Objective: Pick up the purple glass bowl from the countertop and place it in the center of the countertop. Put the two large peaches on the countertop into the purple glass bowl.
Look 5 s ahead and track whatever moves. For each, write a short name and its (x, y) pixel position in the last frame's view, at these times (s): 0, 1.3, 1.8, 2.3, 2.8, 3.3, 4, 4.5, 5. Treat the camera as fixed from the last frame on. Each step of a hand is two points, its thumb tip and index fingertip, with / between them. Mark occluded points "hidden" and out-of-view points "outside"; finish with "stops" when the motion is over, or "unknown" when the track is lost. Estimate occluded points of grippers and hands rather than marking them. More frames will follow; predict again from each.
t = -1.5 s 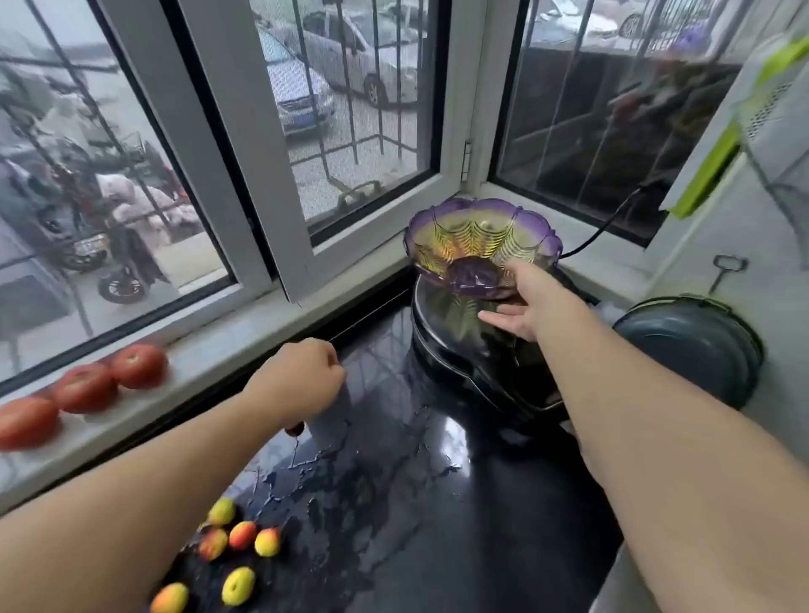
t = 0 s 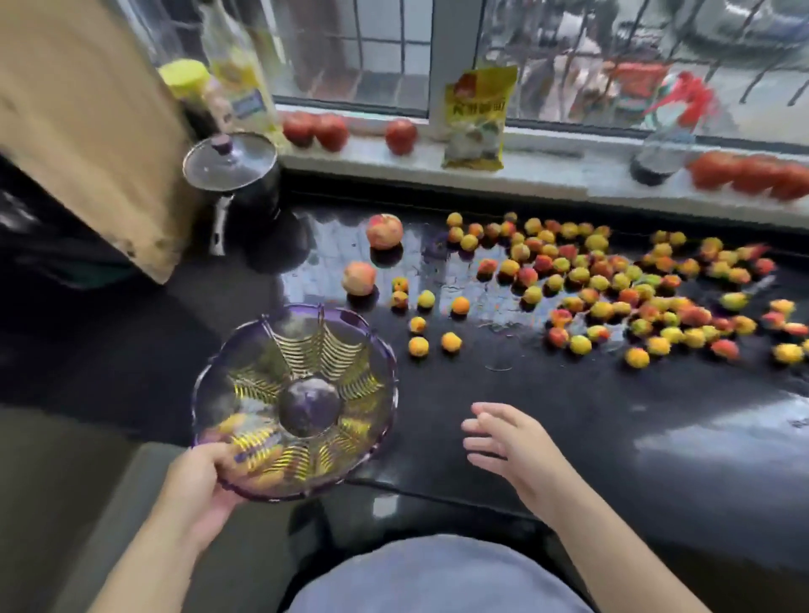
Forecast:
purple glass bowl: (297, 402) (321, 381) (387, 366) (417, 362) (421, 363) (406, 371) (421, 363) (432, 368) (419, 352)
pale orange peach: (359, 278) (359, 278) (359, 278) (359, 278) (359, 278) (345, 281) (415, 331) (420, 339) (382, 286)
left hand: (238, 475)/(262, 427) (266, 430)/(280, 395) (327, 401)/(344, 375) (341, 321)/(352, 315) (328, 309)/(350, 312) (332, 318)/(334, 328) (362, 300)/(377, 275) (364, 322)/(386, 286) (350, 317)/(373, 283)
right hand: (476, 421)/(470, 411) (395, 300)/(400, 290) (468, 314)/(456, 286) (506, 268)/(503, 259) (433, 291)/(434, 270) (344, 304)/(358, 298) (395, 356)/(400, 321) (401, 358)/(393, 318) (361, 240)/(369, 202)

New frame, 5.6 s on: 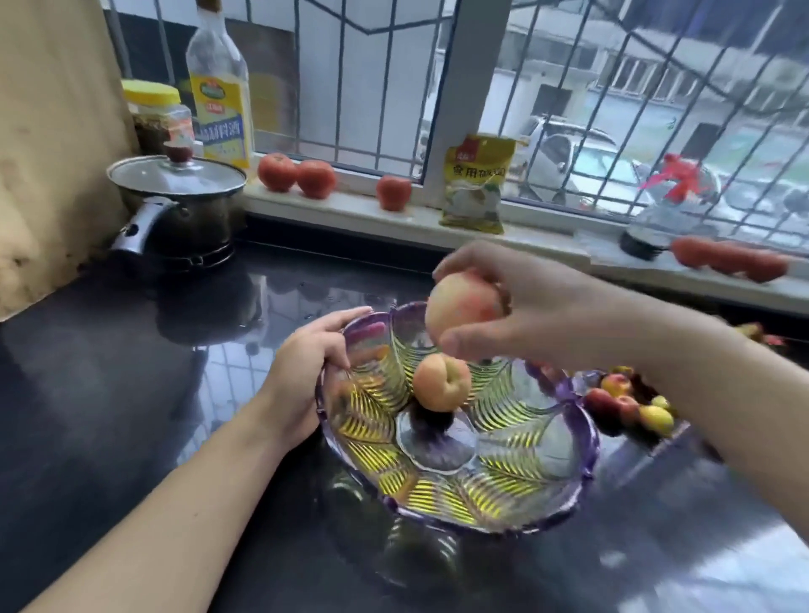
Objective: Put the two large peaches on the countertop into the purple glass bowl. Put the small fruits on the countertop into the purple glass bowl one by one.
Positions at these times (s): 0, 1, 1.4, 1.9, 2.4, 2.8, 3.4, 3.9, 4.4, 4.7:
purple glass bowl: (455, 420) (384, 372) (391, 374) (394, 374) (389, 374) (401, 376) stops
large red-streaked peach: (464, 310) (380, 400) stops
small red-yellow fruit: hidden hidden hidden (504, 339) (482, 378) stops
small yellow fruit: hidden hidden hidden hidden hidden hidden (577, 330) (464, 404) (456, 396) (456, 396)
left hand: (341, 368)/(372, 319) (279, 354)/(296, 302) (285, 342)/(303, 297) (290, 337)/(300, 294) (287, 339)/(304, 295) (293, 343)/(309, 299) (297, 343)/(314, 298) stops
right hand: (436, 350)/(430, 281) (552, 307)/(540, 308) (492, 332)/(497, 328) (460, 351)/(461, 326) (448, 370)/(443, 350) (560, 343)/(578, 348) (565, 323)/(573, 319) (447, 389)/(449, 370) (571, 336)/(572, 336) (538, 351)/(553, 344)

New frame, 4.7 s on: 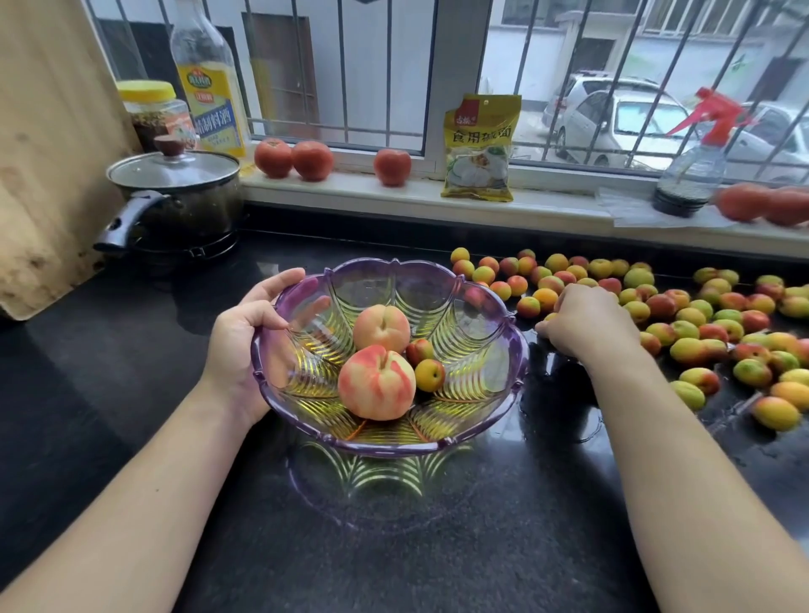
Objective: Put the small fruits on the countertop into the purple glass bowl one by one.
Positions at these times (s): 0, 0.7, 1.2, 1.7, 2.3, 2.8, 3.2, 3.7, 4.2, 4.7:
small orange-red fruit: (547, 325) (469, 340) (438, 351) stops
small golden fruit: (528, 307) (528, 307) (528, 307) (528, 307) hidden hidden hidden (486, 268) (444, 375) (444, 375)
small red-green fruit: (545, 300) (545, 300) (545, 300) (545, 300) (545, 300) (545, 300) (545, 300) (545, 300) (545, 300) (526, 307)
right hand: (546, 325)/(563, 316) (466, 338)/(452, 323) (592, 302)/(584, 301) (563, 301)/(584, 290) (458, 334)/(459, 319) (497, 310)/(486, 273) (485, 304)/(494, 268) (473, 285)/(460, 266) (524, 239)/(511, 240) (516, 310)/(534, 298)

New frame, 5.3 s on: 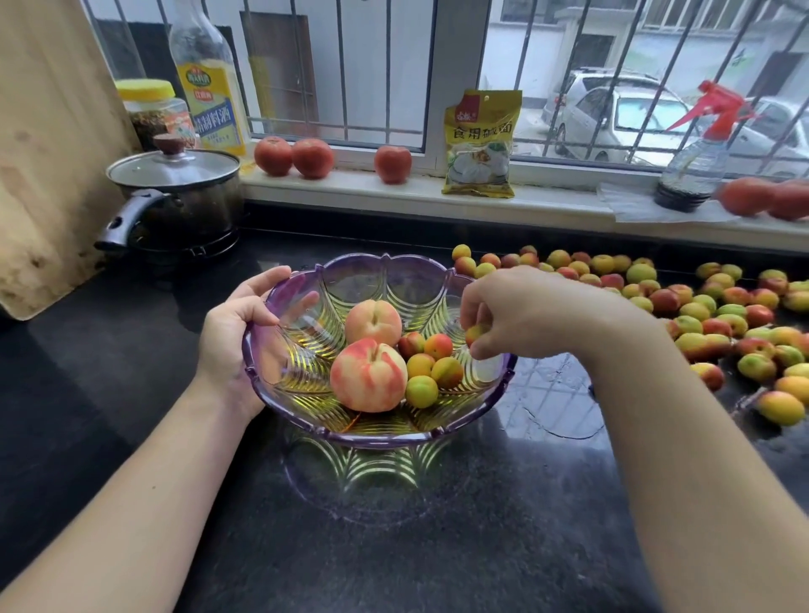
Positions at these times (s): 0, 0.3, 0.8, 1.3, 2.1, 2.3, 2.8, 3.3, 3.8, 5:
purple glass bowl: (379, 350) (382, 352) (382, 350) (384, 351) (391, 346) (365, 317) stops
pale orange peach: (373, 324) (373, 324) (373, 324) (373, 324) (373, 324) (374, 297) (376, 305) stops
large red-streaked peach: (368, 375) (368, 375) (368, 375) (368, 375) (368, 375) (335, 329) stops
small yellow fruit: (421, 367) (421, 367) (421, 367) (421, 367) (421, 367) (386, 344) (380, 352) stops
small orange-red fruit: (437, 346) (437, 346) (437, 346) (437, 346) (437, 346) (414, 336) (408, 348) stops
small yellow-green fruit: (421, 392) (421, 392) (421, 392) (421, 392) (421, 392) (367, 364) (352, 369) stops
small golden fruit: (446, 372) (446, 372) (446, 372) (446, 372) (446, 372) (399, 361) (380, 372) stops
small red-green fruit: (477, 335) (463, 350) (463, 350) (463, 350) (463, 350) (426, 349) (410, 365) stops
small yellow-orange fruit: (546, 295) (546, 295) (513, 297) (448, 279) (418, 320) (414, 309) (413, 317) stops
small red-orange fruit: (501, 287) (501, 287) hidden hidden hidden hidden (458, 254) (442, 329) (456, 327) (456, 327)
small yellow blushed fruit: hidden hidden hidden hidden hidden hidden hidden hidden (484, 272) (455, 256)
left hand: (270, 324)/(288, 278) (272, 324)/(290, 278) (272, 326)/(291, 278) (274, 325)/(291, 279) (284, 295)/(298, 287) (273, 292)/(280, 275) (262, 303)/(273, 270) (255, 305)/(266, 269) (252, 306)/(264, 271) (257, 307)/(271, 271)
right hand: (462, 349)/(456, 326) (540, 222)/(525, 222) (497, 296)/(512, 257) (436, 281)/(429, 265) (475, 280)/(459, 293) (469, 295)/(459, 299) (462, 271)/(467, 258) (431, 334)/(428, 318) (532, 266)/(518, 256) (438, 266)/(450, 256)

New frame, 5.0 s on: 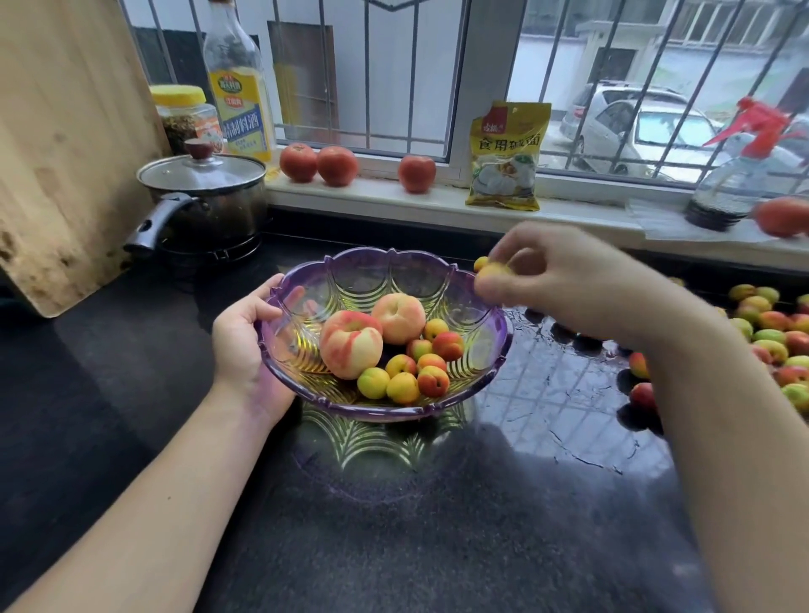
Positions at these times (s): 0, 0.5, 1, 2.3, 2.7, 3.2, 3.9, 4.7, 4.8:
purple glass bowl: (384, 334) (396, 336) (420, 336) (420, 336) (420, 336) (420, 337) (421, 336) (426, 357) (429, 356)
small yellow blushed fruit: (494, 274) (501, 356) stops
small orange fruit: hidden (573, 313) (571, 311) (490, 309) stops
small crimson-yellow fruit: hidden (600, 326) hidden hidden (578, 297) (513, 323) (511, 316) stops
small bright orange fruit: (542, 298) (542, 298) (542, 298) (542, 298) (542, 298) (542, 298) (541, 301) (450, 293) (446, 324)
left hand: (280, 315)/(295, 278) (289, 322)/(299, 281) (319, 340)/(321, 279) (317, 340)/(320, 281) (317, 339)/(319, 278) (317, 338)/(317, 278) (318, 336)/(321, 277) (315, 326)/(327, 284) (314, 330)/(320, 272)
right hand: (469, 282)/(480, 271) (574, 253)/(563, 253) (566, 317)/(585, 302) (579, 321)/(572, 315) (569, 272)/(573, 265) (507, 261)/(504, 250) (528, 313)/(540, 278) (447, 288)/(429, 269) (464, 276)/(447, 263)

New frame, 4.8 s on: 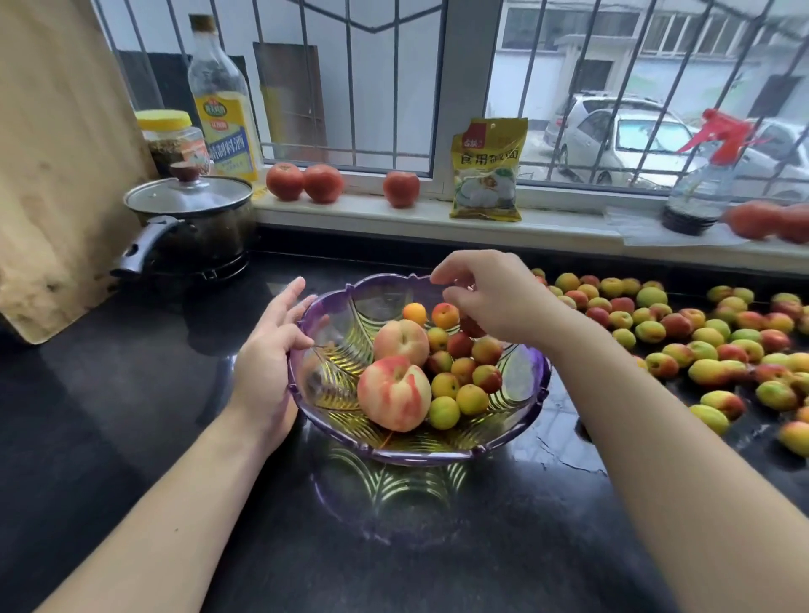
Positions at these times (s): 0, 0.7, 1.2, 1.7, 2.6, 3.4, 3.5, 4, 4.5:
purple glass bowl: (417, 368) (447, 364) (453, 366) (457, 365) (468, 365) (478, 362) (477, 363) (473, 362) (474, 356)
small amber fruit: hidden hidden (554, 364) (533, 346) stops
small red fruit: hidden (671, 370) (656, 371) (641, 373) (573, 319) (531, 333) stops
small red-and-yellow fruit: hidden hidden hidden (617, 390) hidden (604, 369) (607, 370) (571, 349) (544, 354)
small greenish-yellow fruit: hidden hidden hidden hidden hidden (714, 374) (714, 374) (714, 374) (654, 355)
left hand: (302, 347)/(307, 289) (332, 336)/(357, 305) (370, 374)/(399, 358) (351, 344)/(373, 327) (377, 350)/(393, 351) (424, 384)/(427, 387) (407, 369)/(414, 370) (379, 350)/(388, 331) (387, 352)/(393, 341)
right hand: (448, 288)/(431, 275) (589, 391)/(586, 366) (544, 366)/(557, 347) (630, 381)/(629, 354) (537, 324)/(530, 304) (601, 374)/(595, 345) (611, 379)/(600, 346) (561, 358)/(565, 337) (689, 336)/(677, 329)

